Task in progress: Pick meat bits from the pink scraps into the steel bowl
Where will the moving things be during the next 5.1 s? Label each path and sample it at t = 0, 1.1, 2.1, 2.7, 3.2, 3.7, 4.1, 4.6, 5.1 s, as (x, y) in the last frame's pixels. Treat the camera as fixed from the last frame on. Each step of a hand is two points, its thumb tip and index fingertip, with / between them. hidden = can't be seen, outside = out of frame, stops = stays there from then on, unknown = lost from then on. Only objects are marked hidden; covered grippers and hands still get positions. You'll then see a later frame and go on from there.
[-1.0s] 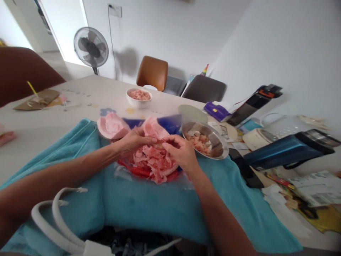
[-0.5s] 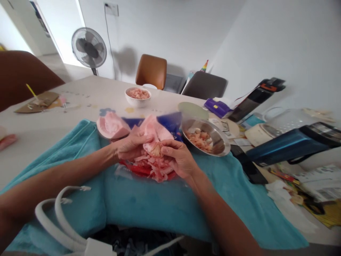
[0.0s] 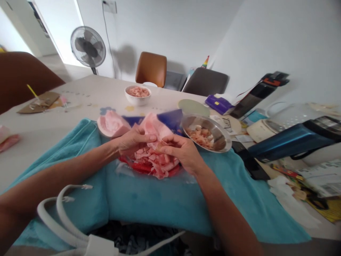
pink pomelo segment with membrane: (155, 145) (159, 150) (155, 136) (156, 144) (154, 141) (157, 142) (156, 141) (155, 147) (154, 145)
left hand: (157, 138)/(154, 140) (159, 143)/(161, 116) (158, 141)/(154, 138) (156, 142)/(153, 144) (152, 135)/(154, 142) (156, 148)/(158, 143) (157, 148)/(157, 144) (155, 151)/(156, 148) (153, 150)/(155, 152)
right hand: (160, 149)/(162, 145) (164, 150)/(167, 149) (165, 136)/(164, 137) (161, 137)/(157, 139) (161, 140)/(160, 142) (165, 139)/(161, 144) (161, 141)/(159, 139) (160, 147)/(156, 147) (158, 150)/(153, 151)

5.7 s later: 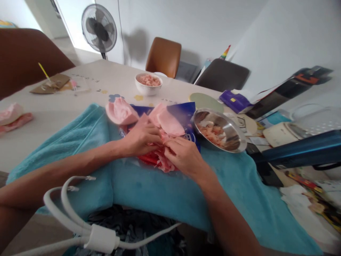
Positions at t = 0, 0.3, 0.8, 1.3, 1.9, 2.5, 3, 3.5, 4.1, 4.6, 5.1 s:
pink pomelo segment with membrane: (163, 138) (162, 138) (163, 138) (162, 138) (162, 138) (164, 140) (164, 139) (164, 133) (176, 135) (178, 134) (175, 133)
left hand: (163, 145)/(162, 147) (161, 144)/(159, 148) (163, 146)/(158, 149) (163, 146)/(160, 149) (162, 144)/(158, 149) (160, 145)/(158, 152) (160, 147)/(166, 139) (161, 139)/(161, 139) (177, 142)/(174, 141) (177, 140)/(172, 142) (173, 132)/(168, 138)
right hand: (166, 145)/(161, 148) (165, 148)/(163, 150) (165, 145)/(165, 148) (164, 147)/(163, 150) (163, 147)/(160, 146) (169, 143)/(167, 146) (174, 135)/(170, 140) (176, 127)/(175, 133) (187, 128)/(188, 132) (189, 127)/(188, 134) (187, 124)/(184, 126)

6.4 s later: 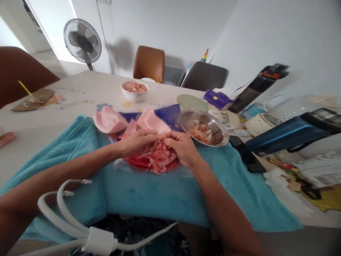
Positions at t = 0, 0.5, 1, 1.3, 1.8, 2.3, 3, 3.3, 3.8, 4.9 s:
pink pomelo segment with membrane: (160, 138) (153, 137) (154, 138) (155, 138) (159, 140) (162, 142) (161, 140) (159, 139) (160, 141) (159, 142)
left hand: (162, 137)/(153, 146) (158, 132)/(151, 141) (160, 132)/(157, 141) (160, 133)/(157, 141) (158, 142)/(155, 148) (158, 145)/(154, 151) (161, 142)/(157, 149) (159, 139)/(154, 146) (161, 144)/(157, 150) (159, 141)/(154, 147)
right hand: (162, 141)/(164, 143) (203, 118)/(201, 114) (208, 118)/(205, 124) (185, 123)/(179, 121) (161, 141)/(158, 135) (165, 140)/(162, 139) (165, 135)/(161, 135) (161, 138)/(161, 134) (162, 141)/(163, 138) (165, 137)/(167, 137)

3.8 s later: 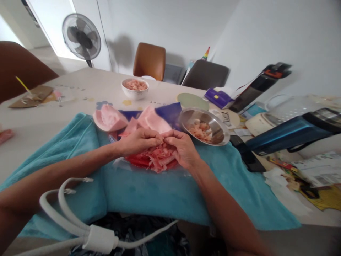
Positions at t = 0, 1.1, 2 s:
pink pomelo segment with membrane: (161, 140) (160, 140) (128, 136)
left hand: (162, 143)/(158, 148) (161, 140)/(156, 145) (137, 121)/(129, 132)
right hand: (164, 140)/(164, 137) (167, 135)/(169, 136) (172, 129)/(172, 132)

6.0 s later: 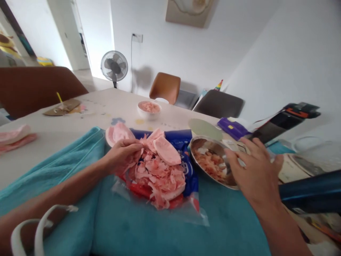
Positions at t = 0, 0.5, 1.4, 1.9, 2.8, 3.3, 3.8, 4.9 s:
pink pomelo segment with membrane: (136, 155) (141, 149) (146, 154) (170, 162) (163, 162) (162, 162) (170, 163) (169, 166)
left hand: (145, 144)/(136, 155) (146, 147)/(143, 154) (147, 152)/(145, 159) (172, 158)/(170, 164) (175, 156)/(167, 162) (175, 156)/(165, 162) (172, 161)/(172, 164) (173, 157)/(162, 163)
right hand: (229, 147)/(231, 155) (148, 149)/(140, 143) (153, 151)/(152, 157) (176, 159)/(177, 161) (216, 150)/(212, 149) (206, 149)/(200, 149) (174, 157)/(175, 161) (180, 159)/(178, 160)

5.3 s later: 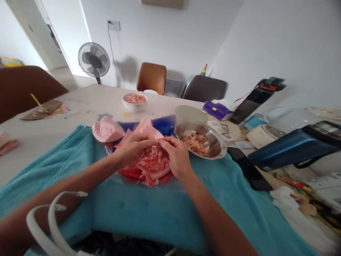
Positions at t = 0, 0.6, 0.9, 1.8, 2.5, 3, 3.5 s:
pink pomelo segment with membrane: (153, 147) (143, 139) (141, 141) (146, 150) (141, 145) (144, 151) (152, 148)
left hand: (159, 141)/(152, 147) (153, 130)/(148, 139) (150, 127)/(153, 139) unknown
right hand: (159, 140)/(159, 143) (188, 129)/(186, 131) (193, 130)/(189, 134) (152, 152)/(143, 146) (159, 142)/(158, 137) (149, 149)/(146, 144) (155, 147)/(156, 145)

